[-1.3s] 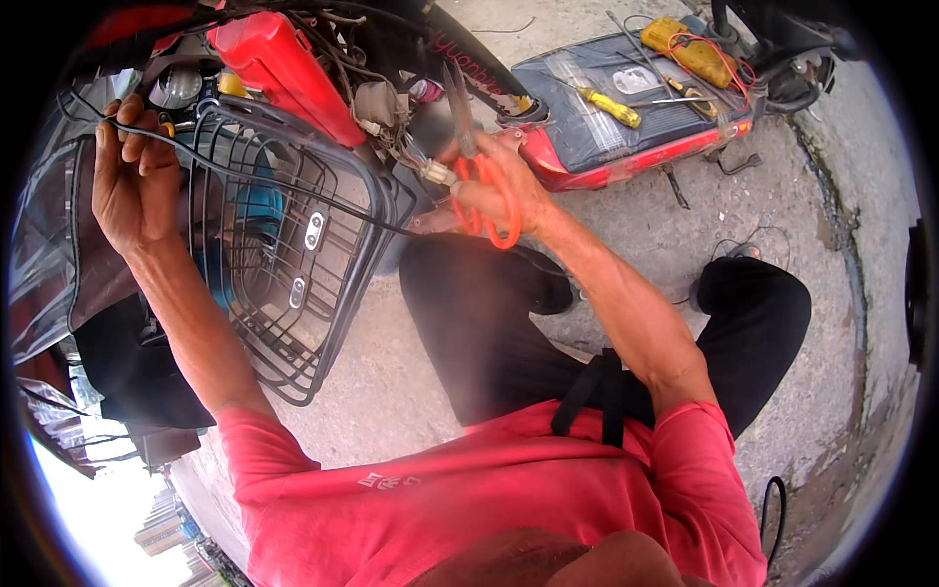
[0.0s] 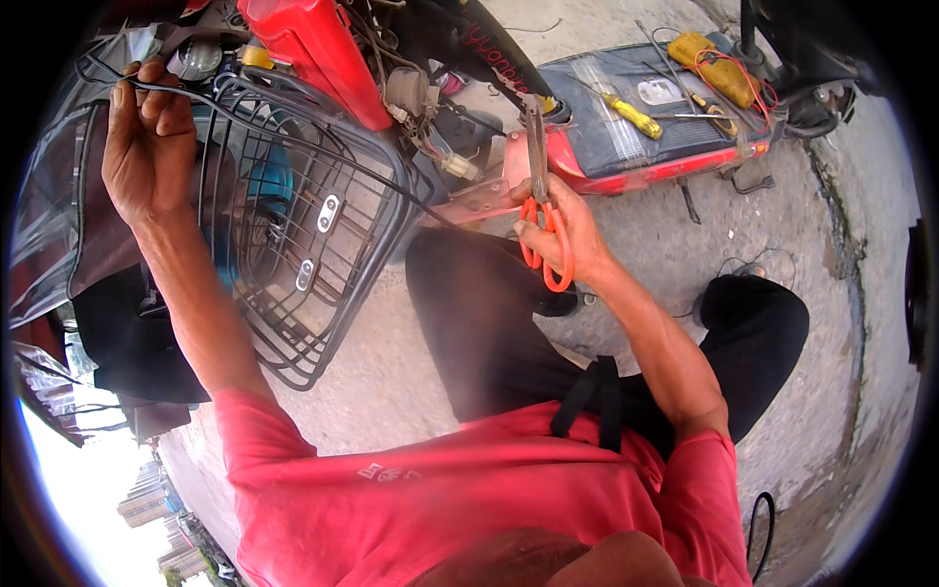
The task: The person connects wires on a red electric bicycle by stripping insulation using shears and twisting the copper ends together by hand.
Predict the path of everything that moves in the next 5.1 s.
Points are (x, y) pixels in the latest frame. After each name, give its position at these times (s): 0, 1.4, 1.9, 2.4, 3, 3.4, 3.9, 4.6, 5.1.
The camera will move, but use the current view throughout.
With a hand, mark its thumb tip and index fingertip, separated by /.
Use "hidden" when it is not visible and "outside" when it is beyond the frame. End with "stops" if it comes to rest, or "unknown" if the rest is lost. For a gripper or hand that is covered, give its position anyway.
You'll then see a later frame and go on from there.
orange-handled shears: (541, 205) (591, 146) (635, 169) (628, 233) (696, 222) (719, 242) (669, 246) (668, 226) (701, 196)
thin black wire: (352, 163) (484, 94) (520, 85) (573, 196) (633, 279) (655, 194) (641, 156) (638, 167) (642, 169)
left hand: (115, 101)/(133, 73) (233, 25)/(247, 23) (135, 71)/(145, 51) (553, 311)/(601, 263) (599, 282)/(590, 273) (610, 197)/(603, 189) (605, 159)/(600, 152) (611, 182)/(604, 174) (602, 179)/(598, 171)
right hand: (526, 226)/(519, 200) (569, 154)/(573, 140) (612, 178)/(610, 163) (611, 247)/(609, 235) (677, 228)/(664, 205) (715, 243)/(693, 215) (657, 278)/(646, 224) (654, 234)/(641, 204) (688, 199)/(678, 181)

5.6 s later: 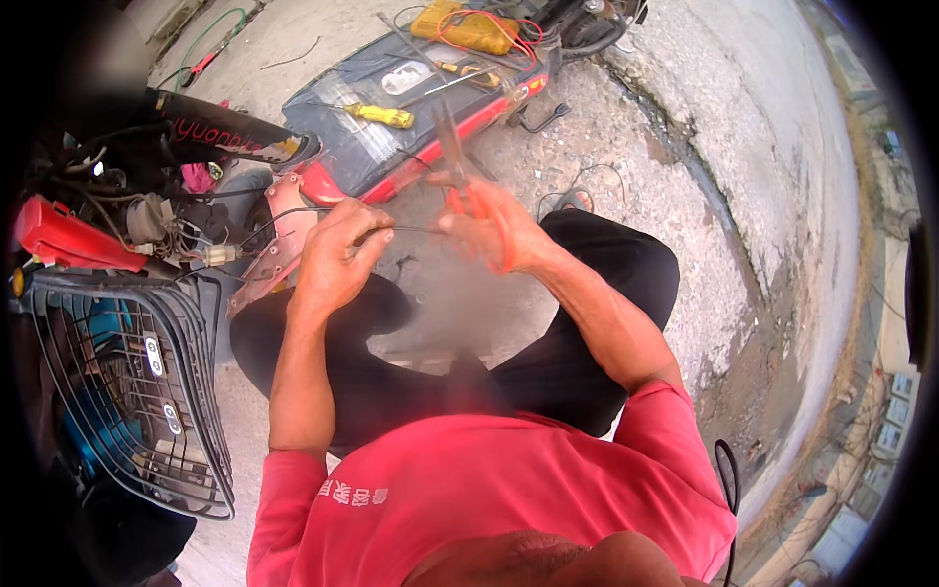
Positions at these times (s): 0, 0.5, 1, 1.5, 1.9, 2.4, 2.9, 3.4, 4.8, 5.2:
orange-handled shears: (467, 194) (506, 170) (516, 119) (461, 138) (450, 146) (450, 154) (453, 152) (448, 168) (415, 101) (410, 99)
thin black wire: (411, 229) (465, 164) (439, 102) (399, 158) (392, 169) (407, 178) (412, 180) (385, 172) (385, 176) (389, 189)
left hand: (382, 235)/(383, 222) (452, 175)/(466, 151) (414, 139)/(413, 130) (364, 133)/(380, 147) (363, 139)/(380, 154) (394, 152)/(417, 163) (400, 156)/(419, 170) (357, 136)/(365, 160) (347, 138)/(360, 158) (373, 144)/(386, 164)
right hand: (447, 220)/(436, 181) (477, 206)/(465, 166) (473, 142)/(475, 113) (425, 170)/(428, 128) (416, 183)/(418, 133) (423, 194)/(415, 144) (424, 192)/(417, 144) (436, 194)/(424, 169) (422, 114)/(422, 88) (395, 184)/(376, 162)

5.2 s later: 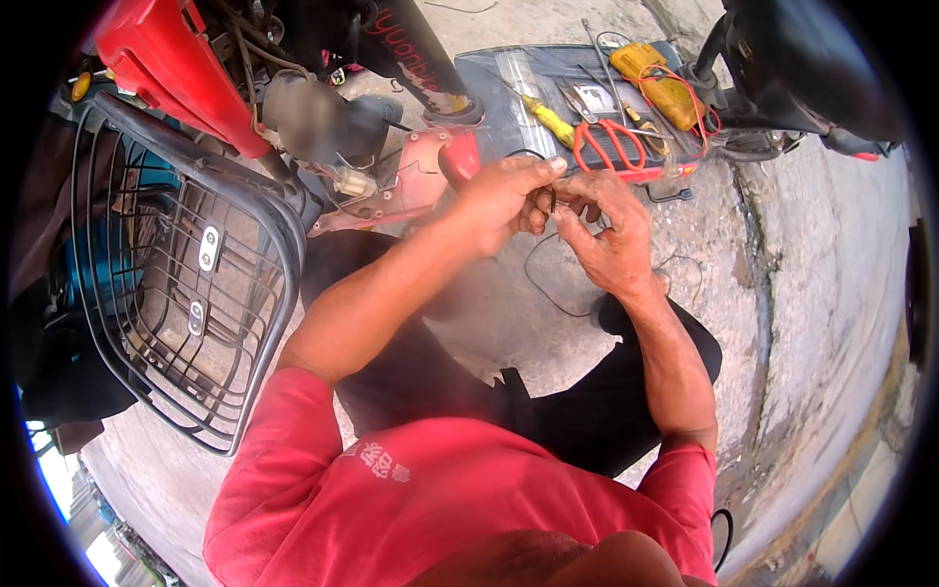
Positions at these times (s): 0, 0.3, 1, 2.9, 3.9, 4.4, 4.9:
orange-handled shears: (597, 129) (597, 129) (597, 129) (597, 129) (597, 129) (601, 135) (602, 153)
thin black wire: (553, 213) (575, 216) (591, 251) (588, 252) (595, 247) (630, 277) (635, 282)
left hand: (556, 159)/(557, 184) (560, 186)/(561, 196) (576, 243)/(582, 230) (576, 251)/(585, 242) (590, 164)/(578, 171) (585, 158)/(573, 172) (597, 159)/(599, 159)
right hand: (563, 212)/(562, 183) (597, 214)/(594, 201) (599, 246)/(598, 235) (595, 250)/(601, 243) (621, 220)/(620, 215) (642, 213)/(632, 209) (663, 224)/(646, 217)

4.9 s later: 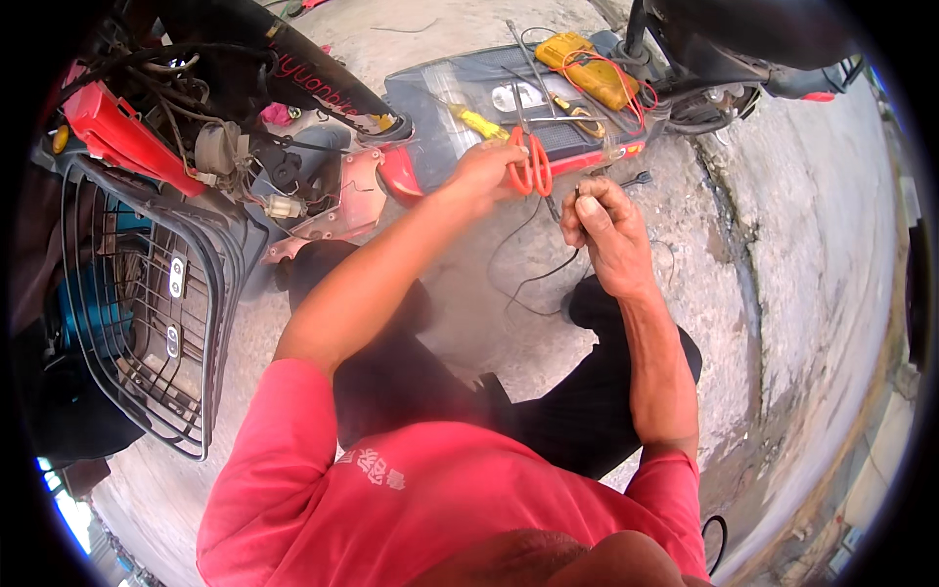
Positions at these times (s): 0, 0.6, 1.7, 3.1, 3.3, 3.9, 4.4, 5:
orange-handled shears: (525, 144) (546, 206) (484, 205) (469, 230) (471, 232) (480, 241) stops
thin black wire: (565, 263) (566, 244) (562, 237) (535, 279) (536, 280) (538, 285) stops
left hand: (524, 151)/(530, 152) (493, 197)/(527, 227) (507, 258)/(533, 222) (458, 259)/(491, 212) (458, 261)/(492, 215) (461, 271)/(499, 224) stops
right hand: (583, 199)/(568, 196) (583, 209)/(566, 207) (558, 198)/(539, 205) (570, 248)/(556, 242) (571, 249)/(556, 244) (576, 265)/(558, 249) stops

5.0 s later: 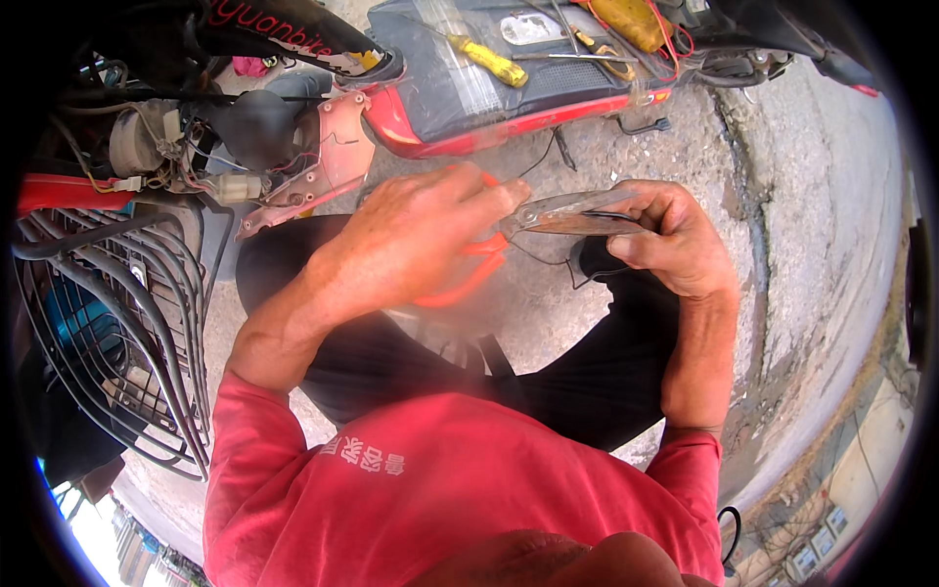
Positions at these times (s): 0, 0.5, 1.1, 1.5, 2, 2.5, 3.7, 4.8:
orange-handled shears: (514, 226) (506, 203) (464, 58) (465, 56) (465, 48) (460, 54) stops
thin black wire: (572, 264) (574, 266) (563, 185) (560, 187) (551, 170) (545, 192) (565, 221) (561, 232)
left hand: (474, 237)/(524, 188) (476, 221)/(514, 167) (466, 69)/(450, 43) (471, 68)/(454, 44) (470, 77)/(467, 56) (525, 170)/(540, 165) (541, 185)/(556, 174) (546, 207)/(560, 200)
right hand: (613, 250)/(592, 215) (612, 210)/(591, 190) (602, 161)/(581, 147) (585, 173)/(574, 158) (573, 171)/(562, 152) (558, 185)/(549, 166) (569, 205)/(566, 188) (571, 212)/(569, 201)

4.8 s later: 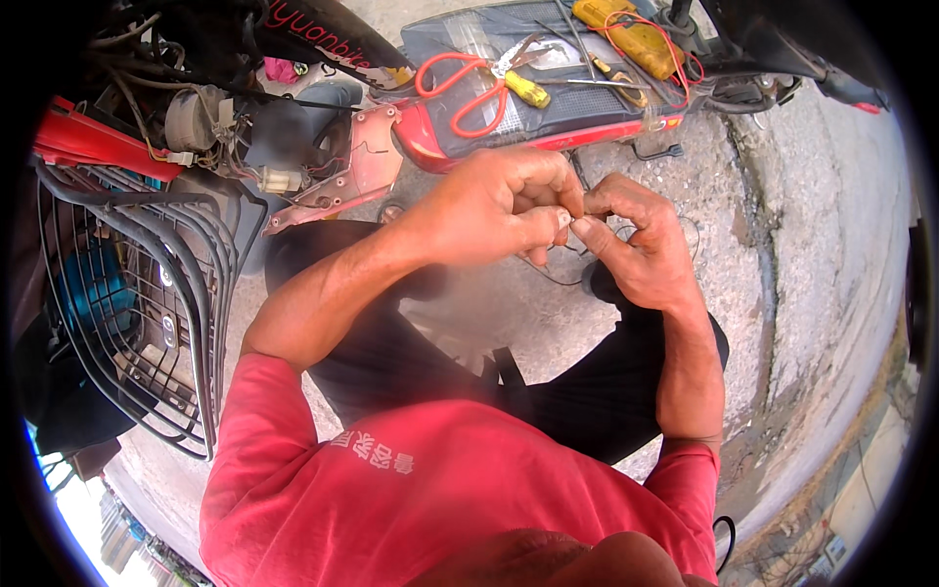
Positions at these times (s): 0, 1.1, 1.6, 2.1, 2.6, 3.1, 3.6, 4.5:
thin black wire: (572, 242) hidden (581, 219) (579, 231) (576, 235) (582, 235) (576, 233) (573, 231)
right hand: (582, 225)/(580, 215) (598, 213)/(596, 199) (593, 224)/(592, 211) (586, 223)/(575, 218) (585, 231)/(576, 227) (591, 228)/(580, 227) (583, 225)/(575, 224) (580, 226)/(571, 225)

